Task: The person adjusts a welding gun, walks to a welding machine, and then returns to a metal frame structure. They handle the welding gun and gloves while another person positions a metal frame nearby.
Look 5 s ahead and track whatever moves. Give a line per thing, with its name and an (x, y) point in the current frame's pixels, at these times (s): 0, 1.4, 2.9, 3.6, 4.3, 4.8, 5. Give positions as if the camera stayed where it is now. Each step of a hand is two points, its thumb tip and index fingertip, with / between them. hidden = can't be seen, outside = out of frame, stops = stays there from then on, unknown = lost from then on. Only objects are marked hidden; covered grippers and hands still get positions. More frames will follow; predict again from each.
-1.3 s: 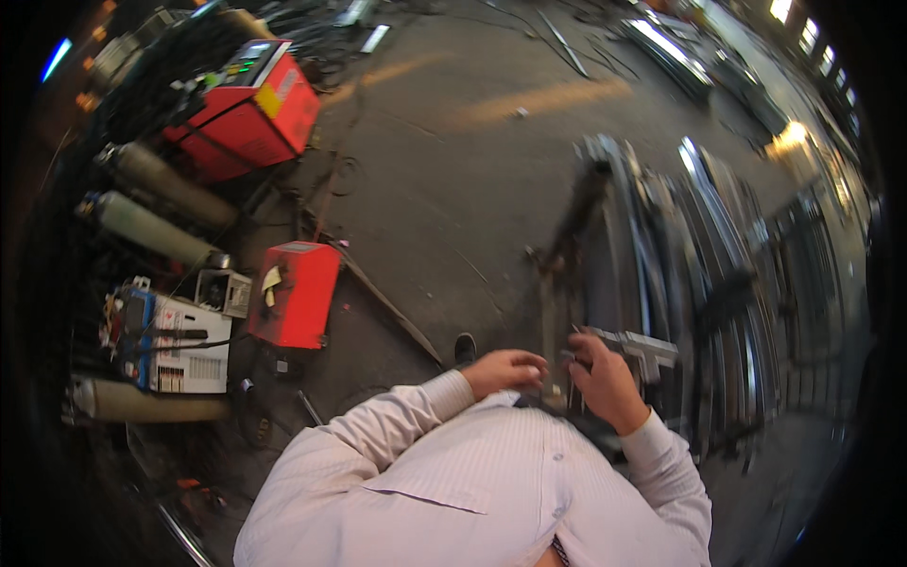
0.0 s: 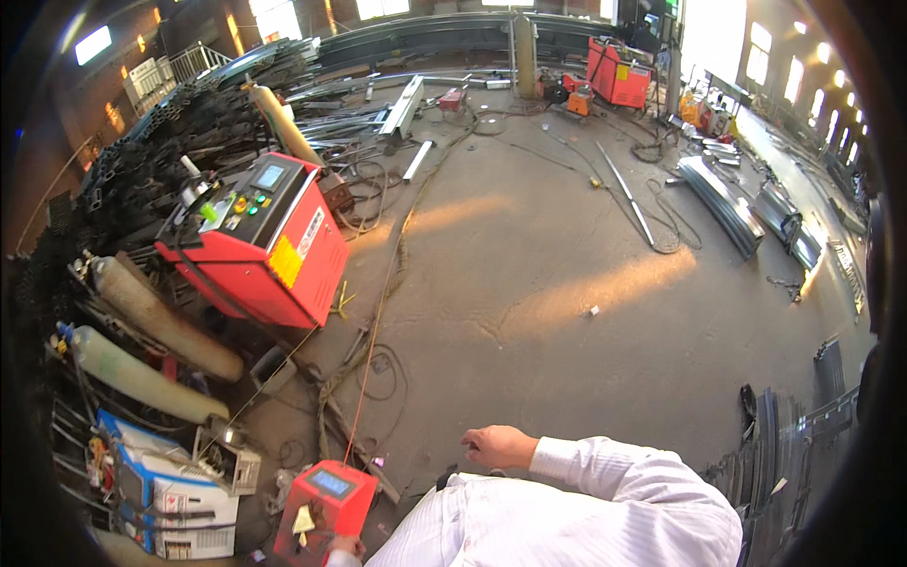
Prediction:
thin metal hand tool: hidden hidden hidden hidden (234, 197) (231, 190) (250, 263)
left hand: (357, 527)/(360, 533) (234, 174)/(233, 177) (442, 268)/(448, 275) (503, 299)/(510, 305) (469, 291)/(478, 298) (491, 329)/(496, 335) (469, 334)/(473, 336)
right hand: (471, 456)/(469, 445) (456, 202)/(456, 205) (381, 224)/(379, 226) (250, 195)/(252, 197) (248, 188)/(244, 193) (235, 192)/(235, 193) (246, 248)/(245, 251)

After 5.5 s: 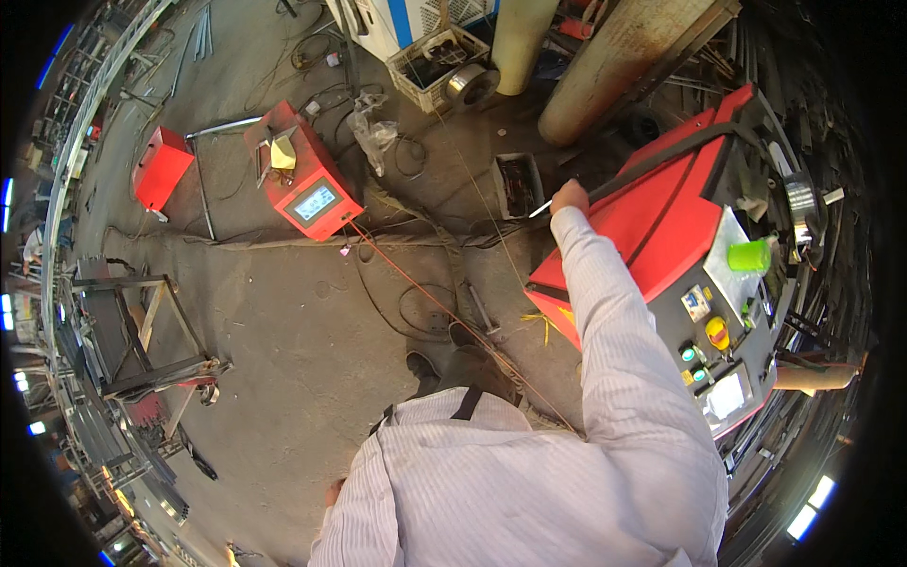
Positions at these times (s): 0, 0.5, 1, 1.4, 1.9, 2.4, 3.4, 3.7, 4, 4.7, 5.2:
left hand: (352, 477)/(350, 473) (356, 499)/(356, 500) (346, 473)/(349, 475) (355, 467)/(353, 460) (230, 365)/(235, 363) (173, 358)/(181, 360) (86, 277)/(90, 278) (79, 266)/(83, 267) (73, 269)/(76, 270) (70, 278)/(70, 281) (73, 277)/(74, 281)
right hand: (564, 191)/(565, 192) (555, 175)/(557, 175) (505, 220)/(512, 219) (429, 298)/(438, 292) (341, 267)/(357, 264) (222, 221)/(229, 219) (152, 187)/(155, 185) (109, 193)/(113, 193) (88, 229)/(92, 230) (77, 274)/(77, 281) (80, 278)/(80, 286)

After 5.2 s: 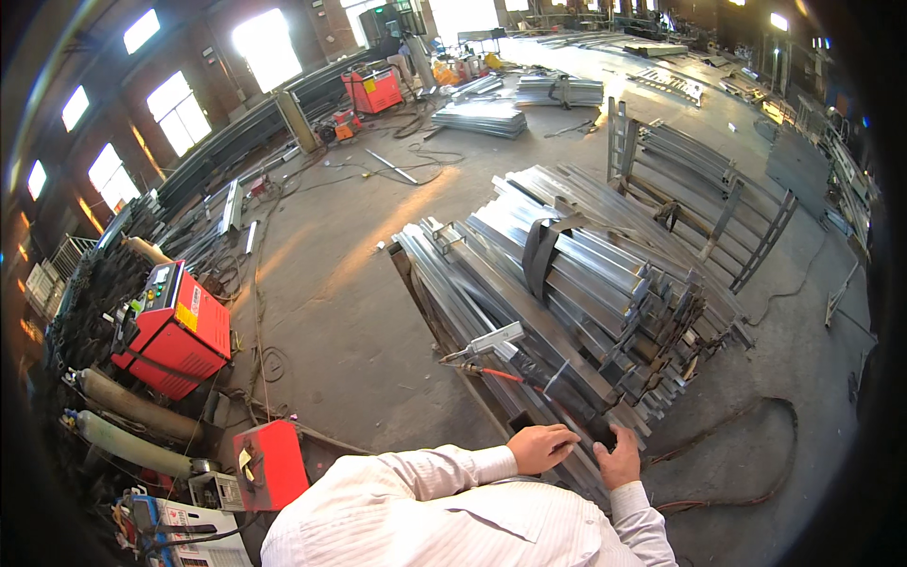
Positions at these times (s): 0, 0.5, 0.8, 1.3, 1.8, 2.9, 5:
welding gun with black handle and cable: (507, 350) (506, 350) (507, 351) (513, 346) (610, 333) hidden hidden
left hand: (570, 449)/(576, 440) (569, 450)/(575, 443) (563, 450)/(571, 443) (564, 453)/(570, 445) (561, 448)/(566, 442) (634, 480)/(635, 473) (732, 400)/(721, 401)
right hand: (597, 449)/(614, 429) (582, 439)/(602, 416) (571, 429)/(589, 407) (580, 428)/(596, 413) (653, 475)/(677, 459) unknown

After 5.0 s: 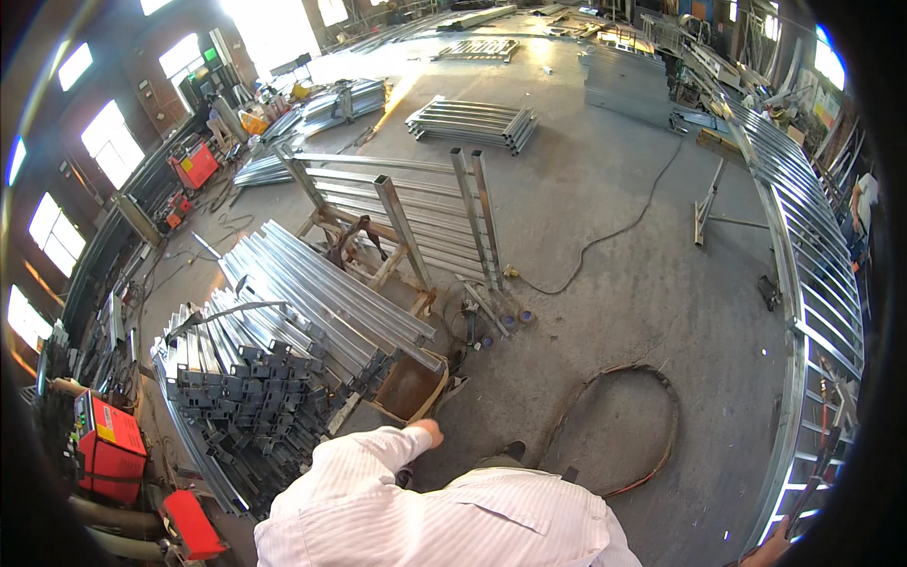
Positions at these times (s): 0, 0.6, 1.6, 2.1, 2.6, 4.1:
welding gun with black handle and cable: (842, 407) (798, 365) (799, 398) (798, 416) (811, 451) hidden
left hand: (438, 434)/(431, 434) (449, 486)/(441, 481) (459, 466)/(448, 464) (455, 457)/(449, 453) (451, 445)/(442, 442) (636, 372)/(630, 370)
right hand: (791, 511)/(780, 520) (776, 468)/(764, 485) (769, 492)/(757, 506) (762, 508)/(754, 514) (758, 541)/(755, 544) (783, 530)/(779, 535)

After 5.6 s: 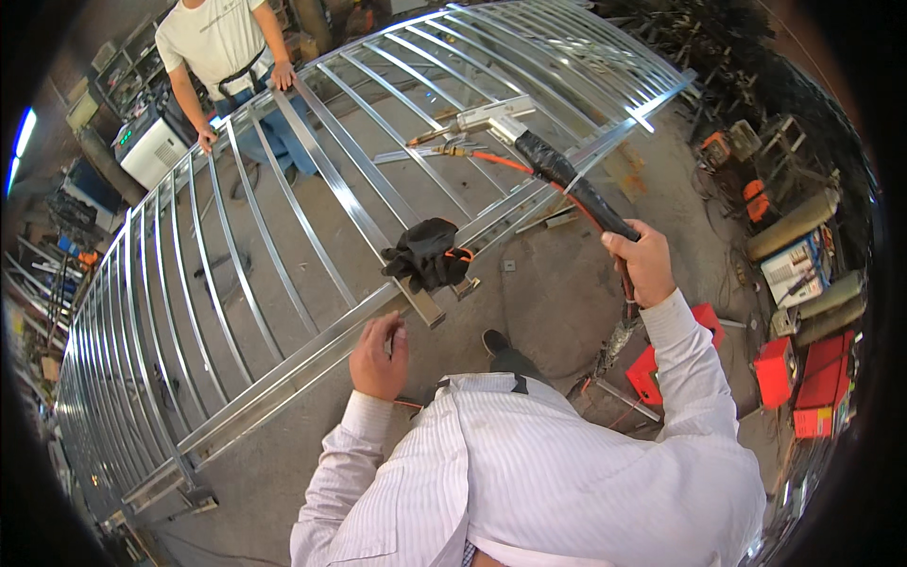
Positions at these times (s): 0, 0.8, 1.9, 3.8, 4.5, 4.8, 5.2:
welding gun with black handle and cable: (509, 130) (458, 145) (469, 141) hidden hidden hidden hidden
black glove with orange cuff: (437, 265) (452, 271) (437, 260) (423, 519) (519, 474) stops
black glove with orange cuff: (422, 241) (422, 241) (425, 227) (353, 438) (342, 405) (352, 405) (359, 401)
left hand: (401, 334)/(396, 319) (466, 298)/(433, 252) (429, 265)/(416, 248) (420, 535)/(411, 534) (516, 483)/(518, 482) stops
right hand: (607, 236)/(609, 233) (543, 183)/(545, 185) (502, 206)/(492, 189) (318, 434)/(313, 429) (314, 408)/(315, 405) (324, 408)/(319, 403) (331, 405)/(324, 400)

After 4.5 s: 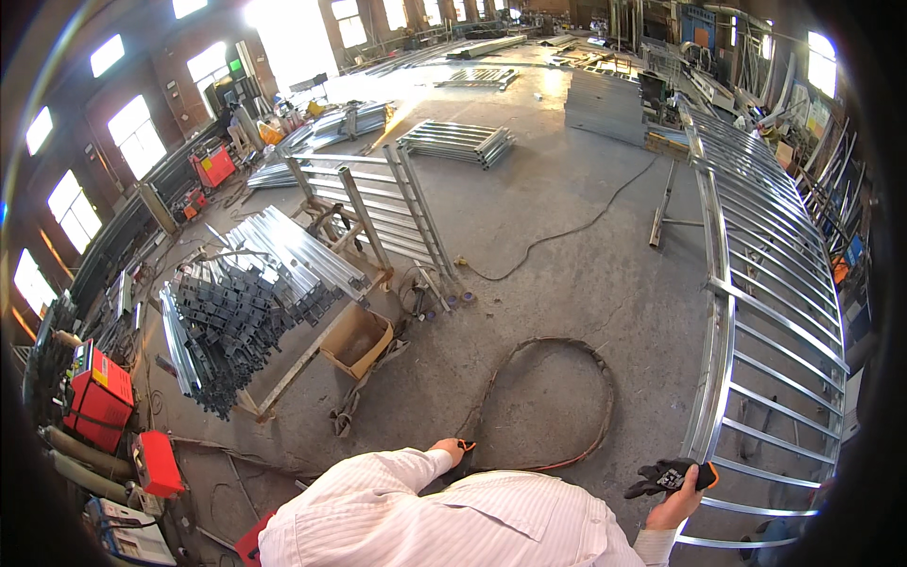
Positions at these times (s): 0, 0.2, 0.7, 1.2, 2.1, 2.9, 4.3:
black glove with orange cuff: (672, 476) (661, 477) (656, 483) (653, 485) (647, 486) (643, 485) (639, 489)
right hand: (698, 467)/(693, 464) (687, 468)/(687, 463) (682, 473)/(684, 467) (679, 475)/(680, 470) (672, 476)/(672, 473) (666, 473)/(666, 472) (660, 480)/(660, 479)

